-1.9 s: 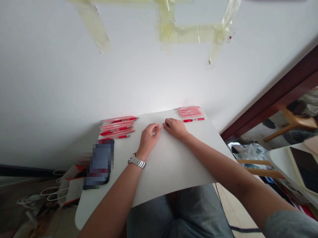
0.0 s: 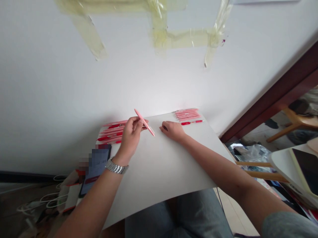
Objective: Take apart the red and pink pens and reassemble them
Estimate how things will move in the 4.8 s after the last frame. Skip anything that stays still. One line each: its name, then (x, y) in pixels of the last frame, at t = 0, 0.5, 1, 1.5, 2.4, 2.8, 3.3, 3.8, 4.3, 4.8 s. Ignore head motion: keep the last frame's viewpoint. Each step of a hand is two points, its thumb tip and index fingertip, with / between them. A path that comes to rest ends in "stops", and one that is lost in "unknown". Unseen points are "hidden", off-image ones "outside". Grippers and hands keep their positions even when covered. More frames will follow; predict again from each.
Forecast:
pink pen barrel: (145, 123) (151, 126) (149, 125) (150, 126) (154, 130) (155, 130) stops
left hand: (143, 120)/(143, 120) (148, 123)/(147, 125) (147, 122)/(146, 125) (144, 124)/(144, 124) (149, 127)/(155, 128) (149, 127)/(155, 130) (149, 126)/(155, 130) (149, 126)/(154, 128) (151, 127)/(156, 129) (152, 127)/(156, 128)
right hand: (162, 128)/(164, 130) (161, 126)/(164, 129) (158, 129)/(162, 129) (158, 132)/(161, 133) (158, 133)/(157, 136) (158, 133)/(159, 136) (157, 132)/(159, 136) (158, 133)/(158, 132) (160, 129)/(160, 135) (159, 131)/(161, 133)

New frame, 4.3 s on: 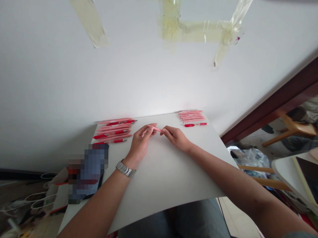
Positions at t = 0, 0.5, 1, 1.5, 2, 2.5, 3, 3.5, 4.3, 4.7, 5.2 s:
pink pen barrel: (158, 130) (158, 129) (160, 130) (161, 130) (159, 130) (159, 128) (162, 130) (160, 130) (165, 132) (167, 132) (168, 131)
pink pen grip section: hidden hidden hidden hidden hidden hidden hidden hidden (152, 129) (151, 127) (142, 125)
left hand: (153, 127)/(157, 129) (154, 127)/(158, 129) (153, 127)/(156, 128) (153, 127)/(155, 126) (153, 127)/(156, 127) (154, 127)/(156, 127) (154, 127)/(156, 126) (153, 127)/(155, 126) (150, 126)/(153, 124) (148, 125)/(150, 123) (139, 123)/(144, 127)
right hand: (162, 130)/(161, 136) (161, 132)/(162, 134) (162, 133)/(161, 131) (162, 135)/(163, 132) (162, 132)/(163, 133) (163, 130)/(159, 130) (162, 134)/(162, 131) (162, 132)/(161, 132) (162, 135)/(163, 131) stops

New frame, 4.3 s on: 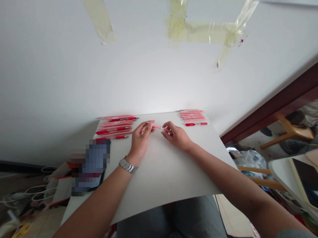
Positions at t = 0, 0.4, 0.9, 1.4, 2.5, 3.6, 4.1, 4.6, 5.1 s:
pink pen grip section: (154, 126) (153, 124) (145, 123) (148, 123) (150, 131) (150, 130) (150, 132) (151, 133) (151, 135)
left hand: (152, 123)/(154, 122) (150, 123)/(151, 120) (141, 121)/(146, 125) (150, 124)/(149, 124) (151, 130)/(150, 128) (150, 128)/(149, 127) (156, 128)/(155, 125) (157, 129)/(156, 128) (148, 124)/(146, 124)

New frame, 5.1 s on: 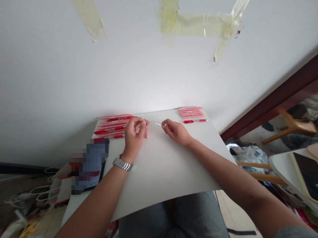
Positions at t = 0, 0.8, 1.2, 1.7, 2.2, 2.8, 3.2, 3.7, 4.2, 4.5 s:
white pen refill: (158, 124) (159, 123) (159, 124) (159, 124) (158, 124) (159, 124) (158, 124) (156, 127) (154, 125) (146, 123)
left hand: (145, 122)/(143, 122) (144, 123)/(146, 122) (143, 125)/(146, 124) (143, 126)/(145, 127) (144, 126)/(144, 129) (145, 123)/(146, 123) (151, 125)/(152, 124) (158, 129)/(158, 128) (150, 124)/(149, 124) (140, 119)/(139, 120)

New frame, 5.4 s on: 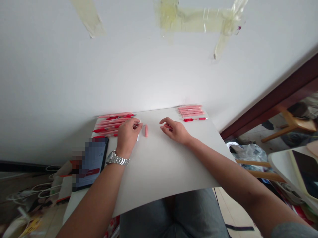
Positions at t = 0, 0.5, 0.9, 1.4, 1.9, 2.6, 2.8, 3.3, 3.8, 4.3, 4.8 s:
pink pen barrel: (168, 128) (167, 127) (167, 127) (168, 125) (166, 126) (162, 128) (161, 128) (158, 123) stops
left hand: (142, 124)/(141, 123) (142, 124)/(142, 124) (143, 124)/(142, 123) (142, 121)/(144, 121) (149, 124)/(153, 122) (158, 128)/(157, 127) (157, 128)/(157, 127) (152, 125)/(153, 124) stops

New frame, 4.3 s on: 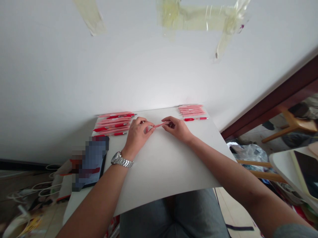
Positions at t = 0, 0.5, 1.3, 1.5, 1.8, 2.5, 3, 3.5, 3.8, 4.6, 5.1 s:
pink pen barrel: (160, 125) (160, 123) (162, 119) (164, 117) (163, 117) (158, 121) (158, 126) (161, 123) (164, 122) stops
small pink pen clicker cap: hidden (150, 127) (154, 134) (160, 135) stops
left hand: (153, 128)/(154, 126) (151, 127)/(152, 125) (154, 127)/(154, 126) (152, 126)/(154, 126) (145, 121)/(146, 121) (151, 123)/(152, 122) (152, 124)/(154, 122) (141, 120)/(142, 119) (139, 120)/(141, 121) stops
right hand: (164, 127)/(163, 122) (165, 123)/(165, 119) (167, 119)/(168, 117) (169, 117)/(170, 116) (168, 116)/(170, 116) (164, 121)/(165, 120) (161, 129)/(161, 128) (164, 126)/(162, 125) (166, 125)/(165, 124) (167, 122)/(170, 123) (166, 124)/(172, 127)

